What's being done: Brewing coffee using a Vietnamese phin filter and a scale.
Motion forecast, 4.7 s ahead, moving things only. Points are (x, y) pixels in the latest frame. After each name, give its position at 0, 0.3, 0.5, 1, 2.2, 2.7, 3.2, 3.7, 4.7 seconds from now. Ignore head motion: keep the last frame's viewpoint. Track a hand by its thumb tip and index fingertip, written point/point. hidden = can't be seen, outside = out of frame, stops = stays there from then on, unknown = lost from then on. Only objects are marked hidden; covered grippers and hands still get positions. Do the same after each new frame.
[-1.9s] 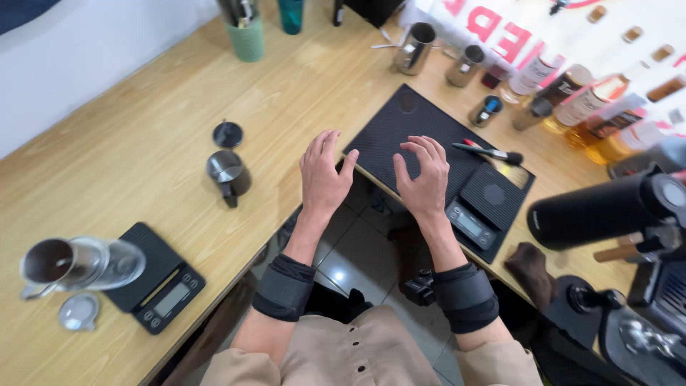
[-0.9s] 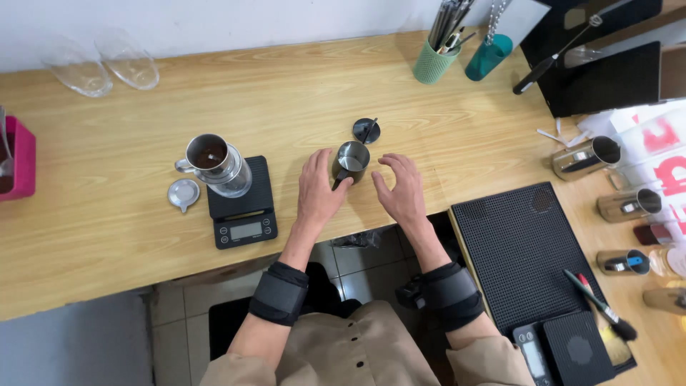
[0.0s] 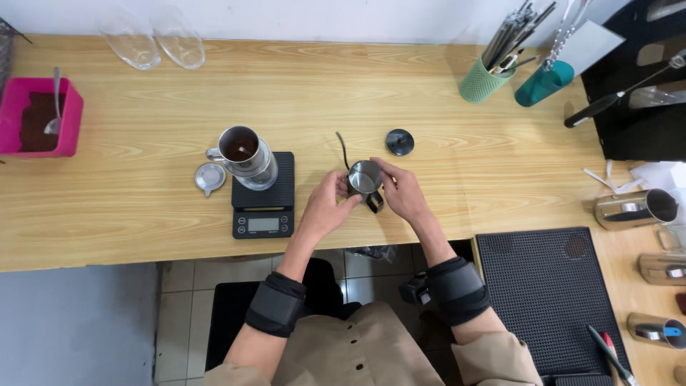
round black kettle lid: (400, 142) (400, 142) (400, 142) (400, 142) (400, 142) (392, 141) (396, 150) (397, 148) (365, 169)
left hand: (359, 199)/(347, 175) (352, 199)/(338, 178) (348, 199)/(339, 176) (337, 179)/(330, 163) (346, 173)/(339, 157) (366, 195)/(357, 153) (368, 194)/(351, 154) (370, 196)/(350, 155) (368, 198)/(353, 166)
right hand: (382, 173)/(373, 159) (364, 181)/(370, 161) (351, 201)/(363, 159) (376, 189)/(378, 170) (413, 144)/(416, 138) (395, 145)/(395, 129) (396, 149)/(399, 142) (397, 146)/(401, 139) (364, 171)/(369, 163)

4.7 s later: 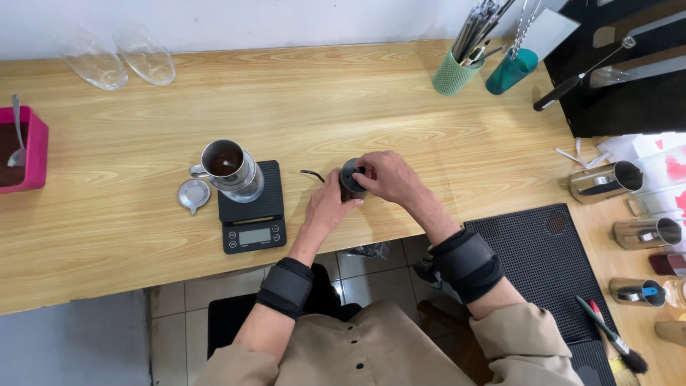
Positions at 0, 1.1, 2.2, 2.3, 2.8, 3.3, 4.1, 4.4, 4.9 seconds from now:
black gooseneck kettle: (353, 182) (354, 186) (349, 174) (344, 165) (308, 142) (280, 134) (249, 116) (235, 116) (236, 115)
round black kettle lid: (355, 174) (355, 180) (353, 160) (347, 150) (310, 124) (269, 118) (223, 112) (210, 116) (212, 113)
left hand: (362, 202)/(343, 173) (361, 208)/(341, 176) (300, 223)/(282, 209) (281, 220)/(259, 213) (216, 210)/(164, 201) (222, 203)/(160, 149) (219, 193)/(171, 142) stops
right hand: (356, 177)/(360, 168) (368, 183)/(376, 185) (384, 157)/(380, 179) (380, 148)/(378, 172) (345, 114)/(342, 144) (292, 99)/(312, 126) (240, 91)/(277, 106) (228, 95)/(270, 108) (231, 94)/(270, 105)

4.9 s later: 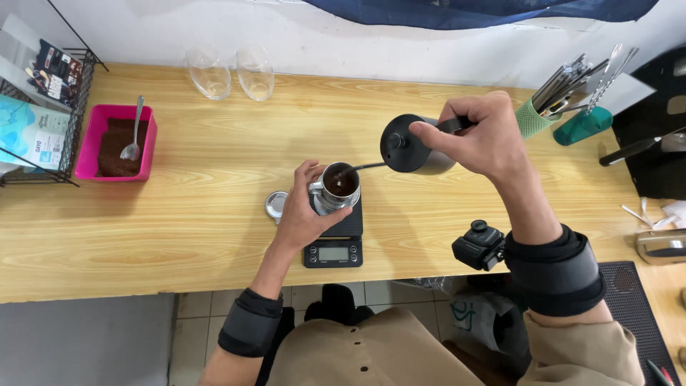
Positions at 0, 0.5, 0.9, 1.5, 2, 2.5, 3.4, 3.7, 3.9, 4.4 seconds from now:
black gooseneck kettle: (418, 146) (416, 148) (420, 142) (405, 140) (405, 141) (403, 145) (401, 151) (403, 148) (396, 155) (398, 156)
round black kettle lid: (403, 143) (401, 146) (404, 142) (385, 143) (385, 145) (384, 149) (383, 155) (385, 151) (379, 160) (381, 161)
right hand: (419, 128)/(448, 141) (417, 131)/(450, 144) (418, 127)/(450, 139) (398, 130)/(430, 131) (397, 133)/(428, 130) (395, 136)/(423, 133) (393, 145)/(424, 142) (396, 138)/(426, 137) (392, 149)/(422, 147) (391, 151)/(422, 148)

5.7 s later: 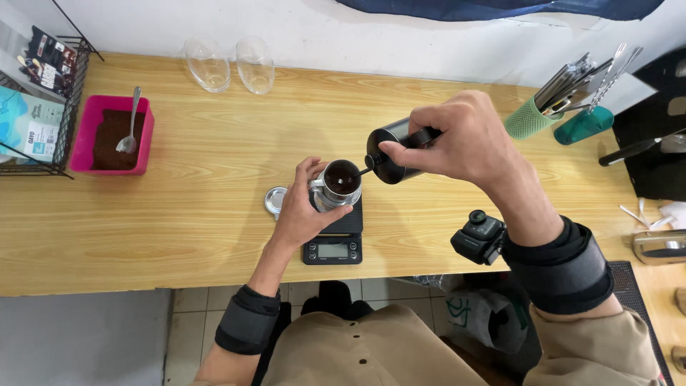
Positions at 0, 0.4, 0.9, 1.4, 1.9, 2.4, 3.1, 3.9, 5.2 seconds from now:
black gooseneck kettle: (400, 151) (405, 151) (416, 151) (423, 163) (432, 176) (448, 188) (476, 209) (489, 214) (485, 210)
round black kettle lid: (383, 157) (388, 155) (398, 153) (411, 158) (428, 166) (451, 174) (479, 198) (493, 207) (496, 208)
left hand: (352, 209)/(318, 157) (351, 209)/(318, 157) (352, 209)/(318, 158) (351, 209)/(314, 157) (359, 217)/(315, 154) (368, 232)/(309, 172) (422, 248)/(395, 226) (468, 244)/(457, 224) (483, 222)/(462, 182)
right hand: (388, 148)/(420, 142) (394, 145)/(422, 140) (410, 140)/(440, 140) (427, 145)/(448, 162) (444, 153)/(453, 172) (478, 170)/(471, 190) (486, 213)/(474, 223) (477, 230)/(471, 231) (483, 209)/(486, 199)

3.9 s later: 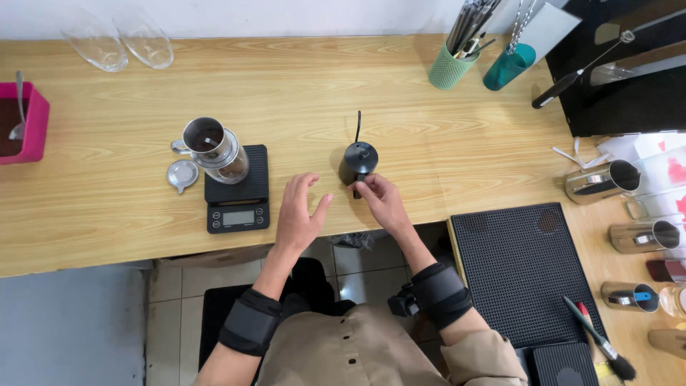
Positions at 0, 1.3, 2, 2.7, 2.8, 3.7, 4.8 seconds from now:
black gooseneck kettle: (358, 164) (355, 171) (358, 168) (341, 144) (337, 140) (333, 140) (319, 121)
round black kettle lid: (361, 157) (358, 164) (363, 154) (389, 140) (388, 138) (387, 140) (388, 125)
left hand: (330, 196)/(317, 177) (372, 176)/(344, 136) (368, 176)/(342, 135) (346, 151)/(338, 120) (340, 150)/(332, 117) (350, 135)/(339, 106) (411, 265)/(409, 232)
right hand: (359, 184)/(357, 186) (360, 161)/(364, 150) (369, 150)/(371, 140) (394, 132)/(400, 128) (394, 130)/(399, 126) (389, 143)/(399, 128) (432, 292)/(459, 281)

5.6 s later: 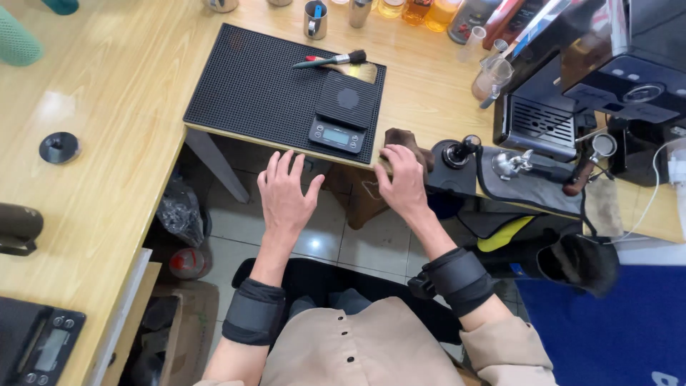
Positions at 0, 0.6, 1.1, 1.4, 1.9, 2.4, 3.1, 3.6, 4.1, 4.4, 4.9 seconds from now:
black gooseneck kettle: (17, 226) (17, 226) (17, 226) (17, 226) (17, 226) (17, 226) (17, 226) (23, 235) (21, 245) (4, 247) outside
brown cleaning cloth: (406, 145) (404, 150) (402, 154) (391, 166) (301, 198) (184, 240) (92, 180) (58, 187) (26, 180) (12, 226) (53, 284)
left hand: (320, 178)/(300, 155) (347, 176)/(328, 157) (354, 178)/(335, 158) (356, 177)/(340, 156) (282, 191)/(279, 183) (154, 238)/(154, 229) (26, 266)/outside outside outside outside outside
right hand: (376, 167)/(383, 152) (416, 157)/(424, 134) (408, 163)/(411, 153) (395, 166)/(394, 153) (305, 195)/(303, 185) (178, 254)/(167, 231) (106, 184)/(97, 166) (73, 183)/(66, 174) (39, 170)/(32, 164) (22, 214)/(6, 216) (66, 271)/(37, 279)

